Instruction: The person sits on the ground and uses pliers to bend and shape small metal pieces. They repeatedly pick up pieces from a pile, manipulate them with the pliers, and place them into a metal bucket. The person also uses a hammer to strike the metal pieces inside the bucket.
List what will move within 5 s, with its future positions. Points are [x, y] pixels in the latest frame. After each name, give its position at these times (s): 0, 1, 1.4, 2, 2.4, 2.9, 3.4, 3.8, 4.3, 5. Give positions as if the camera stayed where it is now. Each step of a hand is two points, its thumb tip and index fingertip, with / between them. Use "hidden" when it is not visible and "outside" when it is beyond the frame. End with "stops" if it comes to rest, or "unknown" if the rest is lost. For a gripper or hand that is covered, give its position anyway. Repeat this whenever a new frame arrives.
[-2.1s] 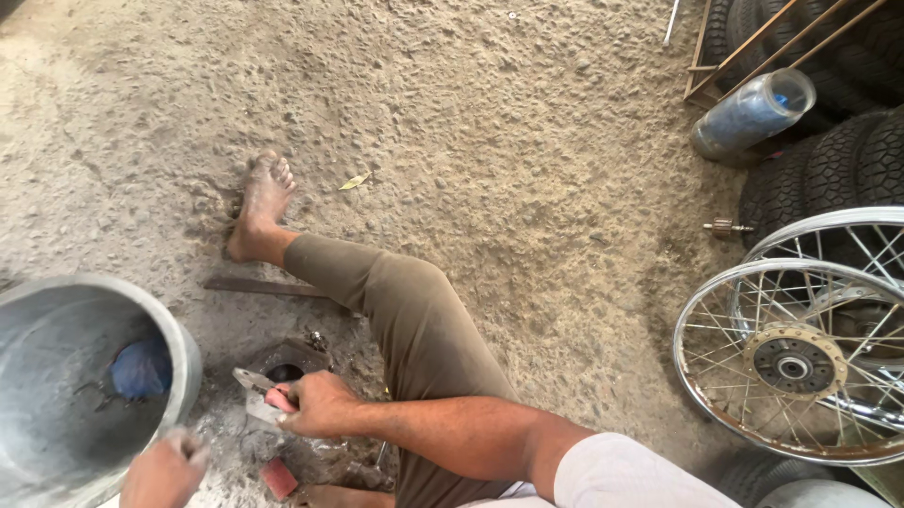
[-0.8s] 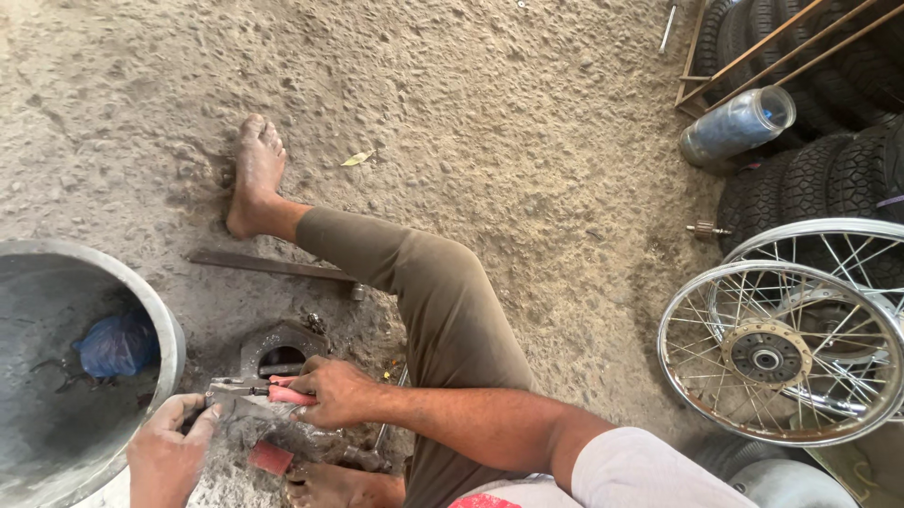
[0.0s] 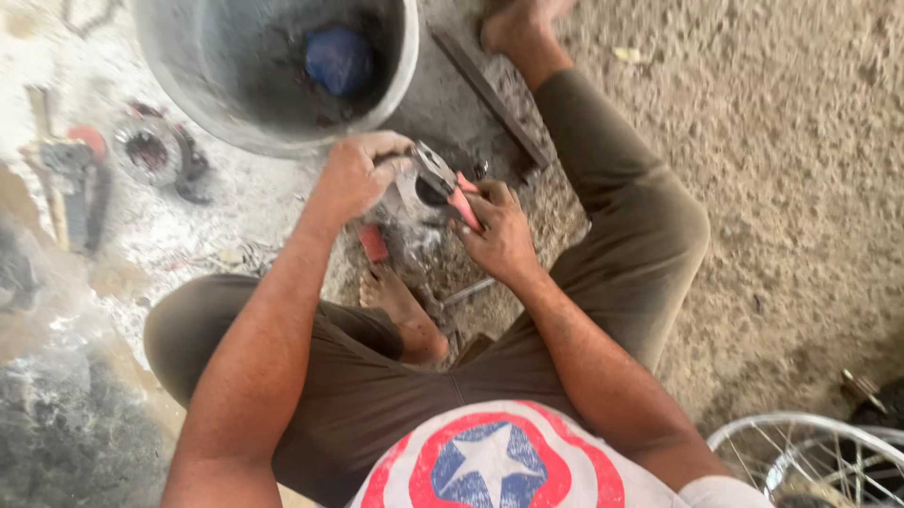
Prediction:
red-handled pliers: [449, 186] [441, 189] [434, 194] [417, 199] [447, 263] [484, 250] stops
metal-handled ball-peen hammer: [455, 296] [455, 296] [455, 296] [455, 296] [455, 296] [478, 285] [428, 269] [430, 203] [458, 172] [447, 176]
small metal wire piece: [405, 151] hidden hidden hidden hidden hidden hidden [344, 179] [365, 181] [392, 182]
left hand: [406, 161]/[413, 147] [391, 140]/[378, 129] [396, 149]/[382, 134] [370, 162]/[369, 159] [385, 171]/[389, 161] [390, 167]/[390, 162] [381, 178]/[379, 165] [358, 185]/[358, 172] [392, 177]/[391, 178] [396, 181]/[394, 180]
right hand: [455, 226]/[463, 197] [438, 215]/[453, 203] [438, 196]/[451, 208] [436, 227]/[440, 211] [458, 259]/[473, 243] [445, 308]/[446, 303] [437, 296]/[435, 285] [423, 235]/[433, 214] [439, 190]/[447, 176] [431, 200]/[451, 205]

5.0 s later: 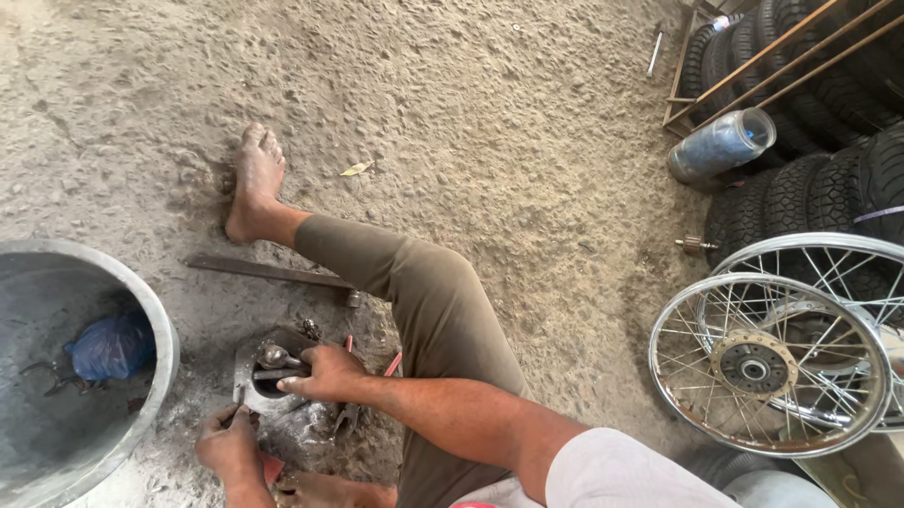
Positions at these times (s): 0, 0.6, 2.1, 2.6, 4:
metal-handled ball-peen hammer: [280, 358] [278, 362] [277, 370] [293, 355] [226, 366]
right hand: [279, 389]/[306, 374] [282, 391]/[306, 377] [286, 399]/[310, 385] [293, 386]/[310, 364] [250, 379]/[251, 370]

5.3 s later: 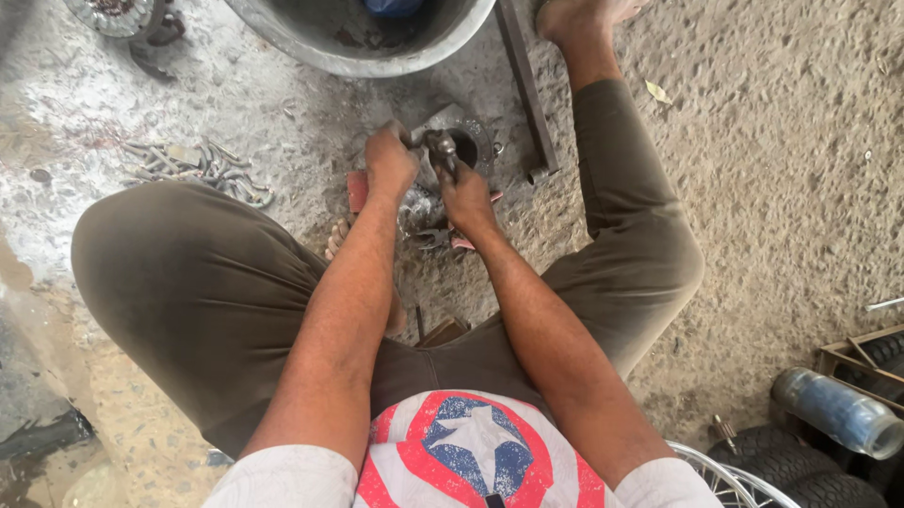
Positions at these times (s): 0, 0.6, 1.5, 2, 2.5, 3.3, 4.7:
metal-handled ball-peen hammer: [442, 150] [440, 148] [458, 115] [453, 134] [443, 147] [469, 121] [453, 143]
right hand: [434, 157]/[439, 155] [432, 153]/[437, 147] [444, 135]/[442, 141] [442, 141]/[445, 154] [433, 158]/[441, 162] [447, 133]/[446, 137] [442, 152]/[449, 157]

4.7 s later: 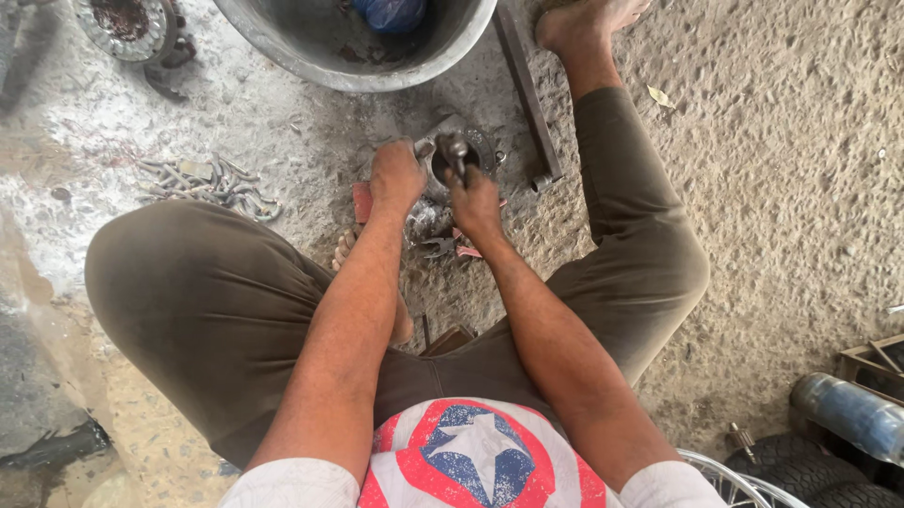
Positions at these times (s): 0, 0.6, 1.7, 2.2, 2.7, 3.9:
metal-handled ball-peen hammer: [455, 152] [458, 137] [443, 259] stops
small metal wire piece: [422, 150] [422, 151] [454, 155] [419, 172] [421, 166] [417, 157]
left hand: [427, 148]/[417, 146] [426, 148]/[415, 153] [470, 155]/[468, 158] unknown
right hand: [444, 162]/[451, 166] [445, 151]/[445, 152] [458, 168]/[462, 152] [432, 175]/[429, 170] [420, 175]/[417, 160] [408, 177]/[417, 171]

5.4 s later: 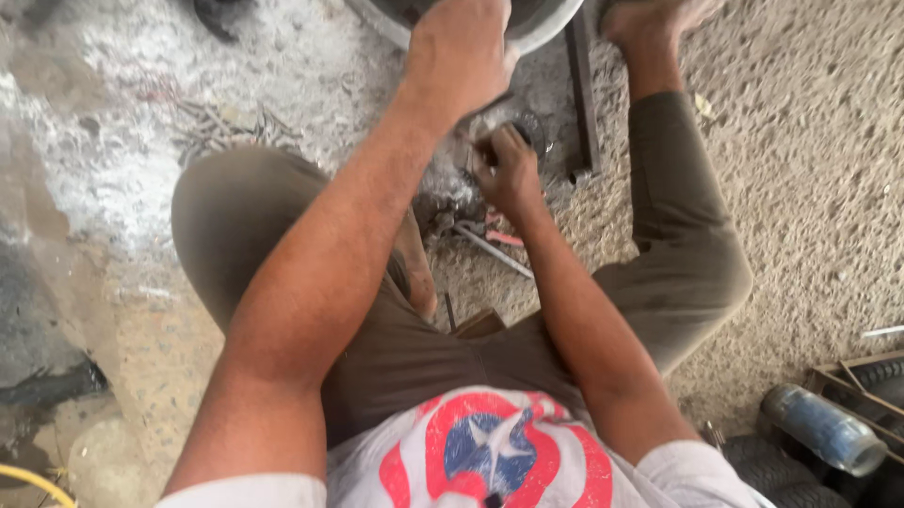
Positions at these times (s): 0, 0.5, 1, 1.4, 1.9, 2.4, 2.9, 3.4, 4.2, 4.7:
metal-handled ball-peen hammer: [472, 236] [472, 236] [472, 236] [472, 236] [446, 230] [462, 213] [530, 150] [495, 143] [533, 144] [538, 133]
small metal wire piece: [468, 140] [487, 129] [514, 109] [504, 108] [486, 121] [478, 120] [471, 119] [473, 119] [479, 128] [479, 127]
left hand: [504, 52]/[487, 28] [502, 54]/[483, 22] [507, 120]/[518, 109] [497, 108]/[503, 97] [466, 135]/[477, 134] [467, 115]/[466, 111] stops
right hand: [474, 150]/[481, 147] [491, 141]/[494, 127] [506, 122]/[514, 112] [502, 167]/[506, 159] [467, 242]/[468, 231] [454, 220]/[464, 200] [514, 169]/[508, 188] [495, 157]/[494, 176] [511, 152]/[504, 169] [519, 151]/[508, 164]

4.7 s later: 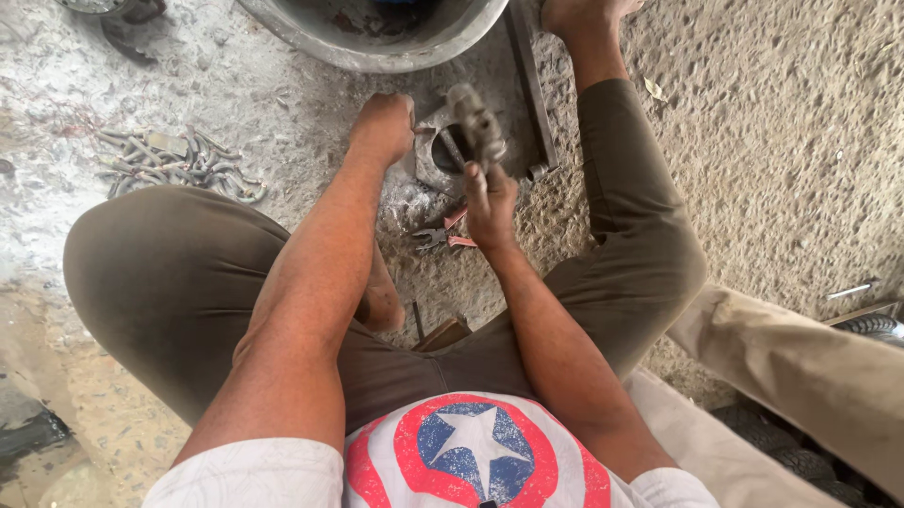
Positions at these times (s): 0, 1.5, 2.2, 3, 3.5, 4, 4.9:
metal-handled ball-peen hammer: [480, 133] [442, 146] [475, 118] [458, 132] [459, 132] [462, 126] [417, 243]
left hand: [410, 119]/[413, 117] [401, 128]/[402, 129] [405, 126]/[406, 119] [405, 123]/[408, 123] [404, 130]/[405, 127] [412, 137]/[406, 124] [426, 141]/[424, 137]
right hand: [461, 154]/[454, 167] [439, 170]/[441, 181] [461, 150]/[453, 163] [449, 162]/[451, 179] [450, 160]/[456, 178] [453, 154]/[462, 175] [425, 187]/[437, 162]

